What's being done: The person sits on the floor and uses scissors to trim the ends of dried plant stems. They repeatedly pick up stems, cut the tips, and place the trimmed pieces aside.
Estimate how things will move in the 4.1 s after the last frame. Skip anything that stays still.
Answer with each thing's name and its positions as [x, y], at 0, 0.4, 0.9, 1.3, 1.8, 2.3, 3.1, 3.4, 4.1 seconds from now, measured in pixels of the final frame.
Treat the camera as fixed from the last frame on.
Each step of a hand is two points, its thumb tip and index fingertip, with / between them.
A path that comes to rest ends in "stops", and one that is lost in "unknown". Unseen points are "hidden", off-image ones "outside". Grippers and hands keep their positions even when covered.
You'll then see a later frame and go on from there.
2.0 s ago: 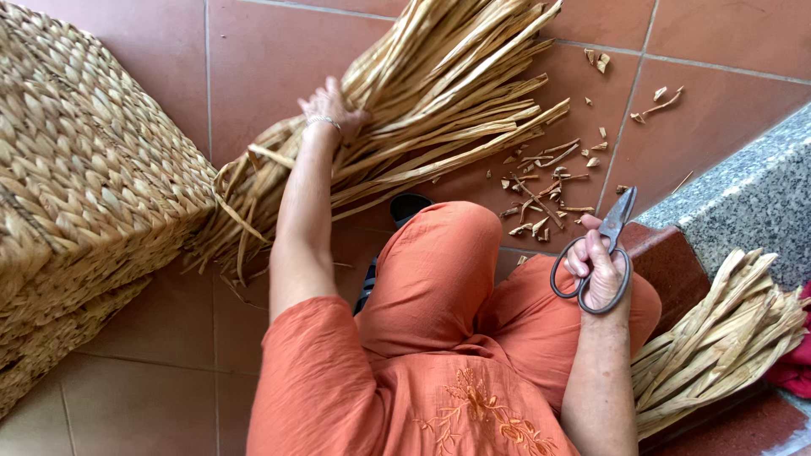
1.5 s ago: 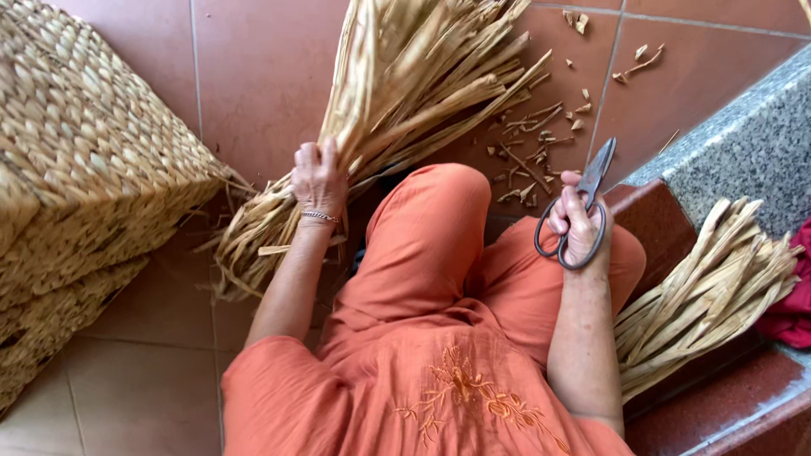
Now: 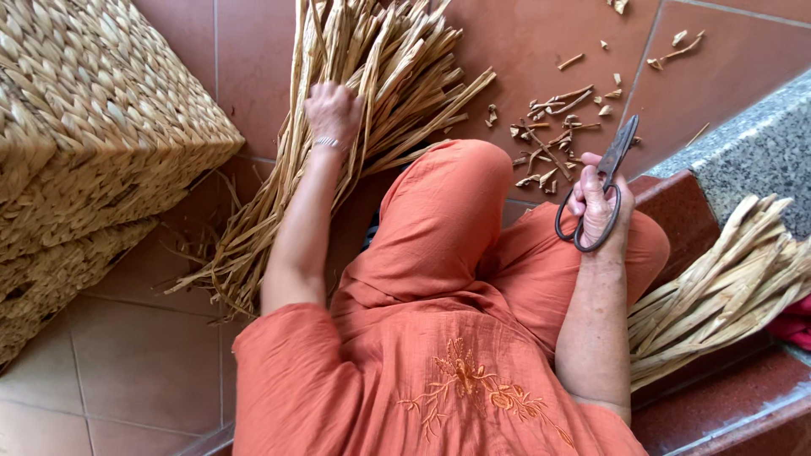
metal scissors: [601, 180] [597, 174] [582, 156] [581, 160] [592, 159] [601, 159] [570, 159] [558, 158] [566, 161]
small bunch of dried stems: hidden [393, 134] [460, 132] [458, 131] [453, 127] [353, 162] [413, 127] [421, 118] [482, 153]
left hand: [369, 92]/[351, 89] [441, 37]/[449, 35] [579, 100]/[578, 99] [574, 107]/[565, 116] [567, 95]/[554, 97] [382, 49]/[370, 67] [470, 58]/[472, 56] [476, 70]/[466, 61] [576, 105]/[570, 102]
right hand: [590, 168]/[586, 159] [600, 170]/[577, 149] [580, 161]/[571, 124] [576, 158]/[578, 126] [599, 152]/[576, 137] [620, 151]/[583, 138] [571, 150]/[551, 138] [553, 150]/[547, 137] [566, 147]/[565, 125]

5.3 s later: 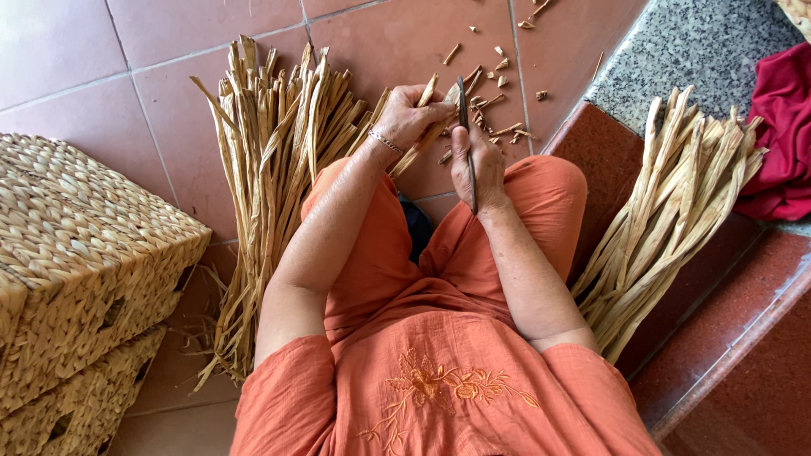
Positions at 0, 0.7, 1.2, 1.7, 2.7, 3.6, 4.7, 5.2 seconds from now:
metal scissors: [466, 137] [490, 130] [485, 134] [469, 139] [472, 134] [485, 131] [467, 131] [473, 129]
small bunch of dried stems: [399, 165] [368, 162] [333, 170] [395, 143] [406, 154] [320, 170] [381, 146] [403, 159]
left hand: [451, 107]/[450, 110] [381, 122]/[375, 123] [391, 123]/[385, 121] [448, 86]/[452, 85] [457, 102]/[459, 104] [309, 76]/[308, 92] [434, 114]/[429, 112] [454, 90]/[450, 99]
right hand: [458, 127]/[453, 121] [499, 119]/[470, 125] [491, 124]/[466, 132] [459, 126]/[460, 109] [465, 125]/[461, 123] [490, 122]/[468, 133] [455, 126]/[459, 121] [465, 120]/[464, 109]

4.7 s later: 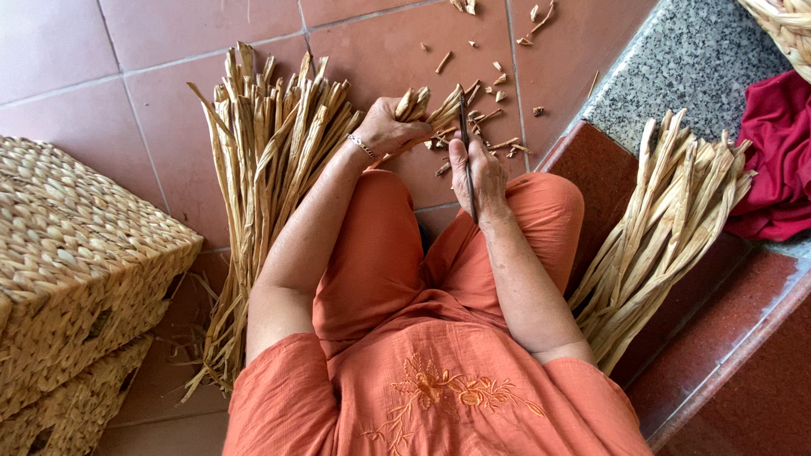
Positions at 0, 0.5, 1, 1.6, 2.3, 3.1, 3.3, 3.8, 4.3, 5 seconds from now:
metal scissors: [466, 146] [472, 144] [472, 146] [465, 152] [467, 151] [485, 141] [481, 142] [477, 140] [491, 142] [649, 193]
small bunch of dried stems: [380, 158] [402, 172] [407, 178] [403, 180] [402, 181] [400, 181] [408, 185] [411, 193] [419, 199] [521, 170]
left hand: [433, 129]/[429, 126] [455, 106]/[450, 115] [450, 103]/[452, 109] [450, 109]/[449, 112] [451, 114]/[448, 125] [451, 121]/[450, 123] [461, 124]/[462, 127] [462, 124]/[458, 114] [455, 109]/[495, 114] [469, 173]/[516, 154]
right hand: [454, 141]/[458, 136] [465, 136]/[463, 125] [467, 137]/[456, 153] [456, 144]/[458, 133] [460, 145]/[458, 133] [463, 139]/[464, 140] [461, 137]/[457, 138] [445, 149]/[455, 132] [461, 137]/[464, 132] [615, 167]/[616, 156]

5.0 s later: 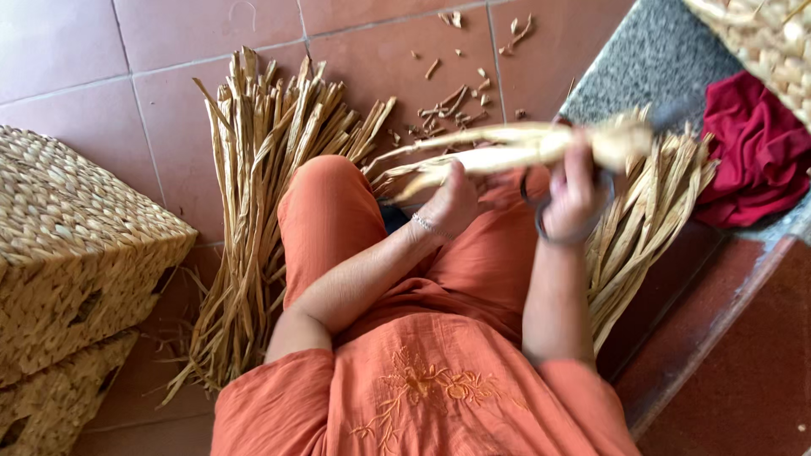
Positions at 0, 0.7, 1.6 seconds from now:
metal scissors: [615, 165] [721, 369] [537, 203]
small bunch of dried stems: [501, 152] [554, 227] [399, 267]
left hand: [452, 155]/[497, 144] [375, 56]/[400, 61] [400, 99]/[404, 113]
right hand: [583, 142]/[584, 134] [742, 363]/[714, 346] [524, 216]/[511, 176]

